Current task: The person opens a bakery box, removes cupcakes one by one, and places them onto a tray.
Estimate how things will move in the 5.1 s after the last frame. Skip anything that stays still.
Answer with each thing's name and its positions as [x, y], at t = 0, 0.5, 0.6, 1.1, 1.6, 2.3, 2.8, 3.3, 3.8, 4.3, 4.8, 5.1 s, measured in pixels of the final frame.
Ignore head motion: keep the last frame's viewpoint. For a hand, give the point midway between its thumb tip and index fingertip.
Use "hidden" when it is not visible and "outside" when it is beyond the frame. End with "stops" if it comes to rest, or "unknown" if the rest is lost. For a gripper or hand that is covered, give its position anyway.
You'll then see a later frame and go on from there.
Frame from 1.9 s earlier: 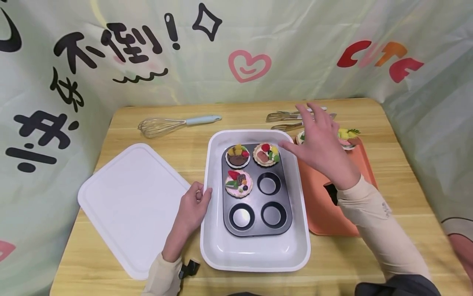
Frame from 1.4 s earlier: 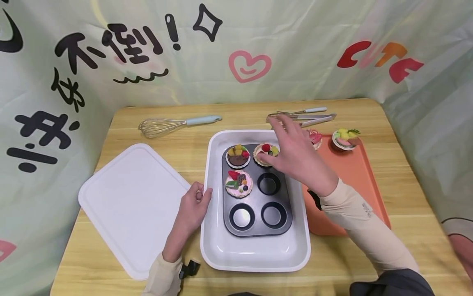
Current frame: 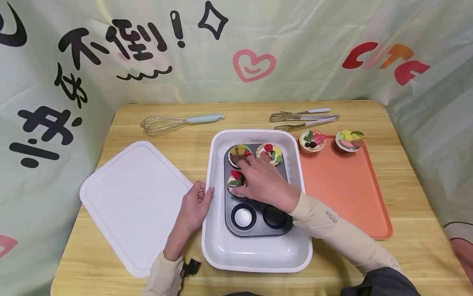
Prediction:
pink frosted cupcake with strawberry: [239, 183] [239, 183] [240, 183] [239, 183] [240, 182] [241, 180] [241, 181] [245, 178] [250, 173] [257, 169] [272, 162] [285, 156]
right hand: [239, 180] [239, 185] [240, 186] [241, 185] [243, 183] [243, 183] [245, 183] [249, 180] [255, 174] [261, 170] [276, 162] [289, 157]

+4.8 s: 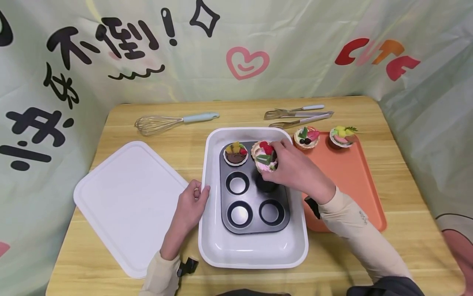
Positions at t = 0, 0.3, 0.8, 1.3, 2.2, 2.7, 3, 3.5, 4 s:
pink frosted cupcake with strawberry: [267, 160] [279, 154] [305, 147] [322, 151] [315, 166] stops
right hand: [271, 159] [283, 154] [308, 148] [324, 151] [318, 166] [316, 167] stops

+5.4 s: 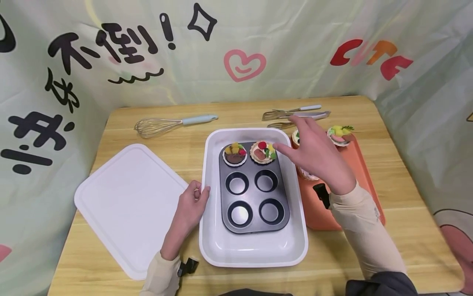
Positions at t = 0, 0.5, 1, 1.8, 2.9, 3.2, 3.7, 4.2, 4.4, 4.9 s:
right hand: [287, 132] [265, 131] [258, 145] [258, 152] [260, 153] [260, 152] [261, 152] [261, 151] stops

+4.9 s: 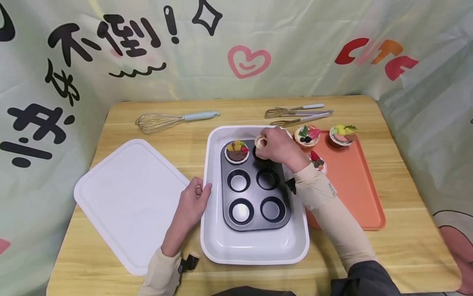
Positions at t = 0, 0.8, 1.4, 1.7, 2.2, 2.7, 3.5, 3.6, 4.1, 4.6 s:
cream cupcake with red and yellow fruit: [267, 143] [277, 139] [305, 133] [323, 135] [343, 146] [350, 157] [350, 161] stops
right hand: [266, 147] [275, 142] [308, 137] [324, 140] [345, 151] [348, 154] [352, 162] [352, 162] [351, 162] [348, 161]

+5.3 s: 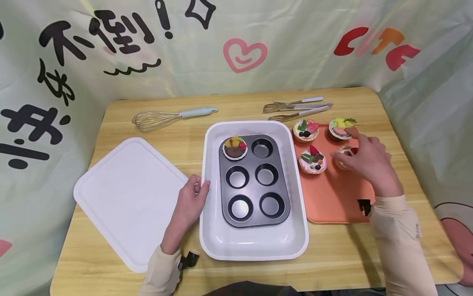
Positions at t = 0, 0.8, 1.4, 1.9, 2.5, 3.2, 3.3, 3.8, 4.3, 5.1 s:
right hand: [346, 143] [294, 131] [247, 137] [230, 142] [230, 152] [234, 152] [234, 153] [234, 153] [235, 152] [236, 147]

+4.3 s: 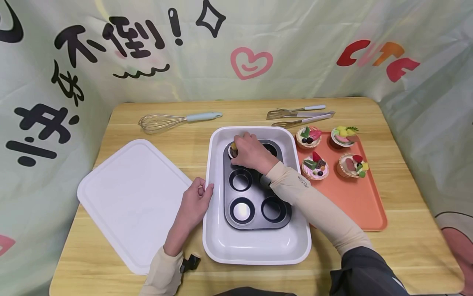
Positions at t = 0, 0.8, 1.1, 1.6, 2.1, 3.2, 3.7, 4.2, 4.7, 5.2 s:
chocolate cupcake with yellow topping: [239, 150] [240, 147] [243, 146] [253, 146] [275, 142] [328, 164] [337, 181] [340, 193] [334, 196] [326, 198]
right hand: [240, 156] [241, 151] [243, 149] [255, 149] [275, 141] [326, 163] [336, 179] [339, 191] [334, 195] [326, 197]

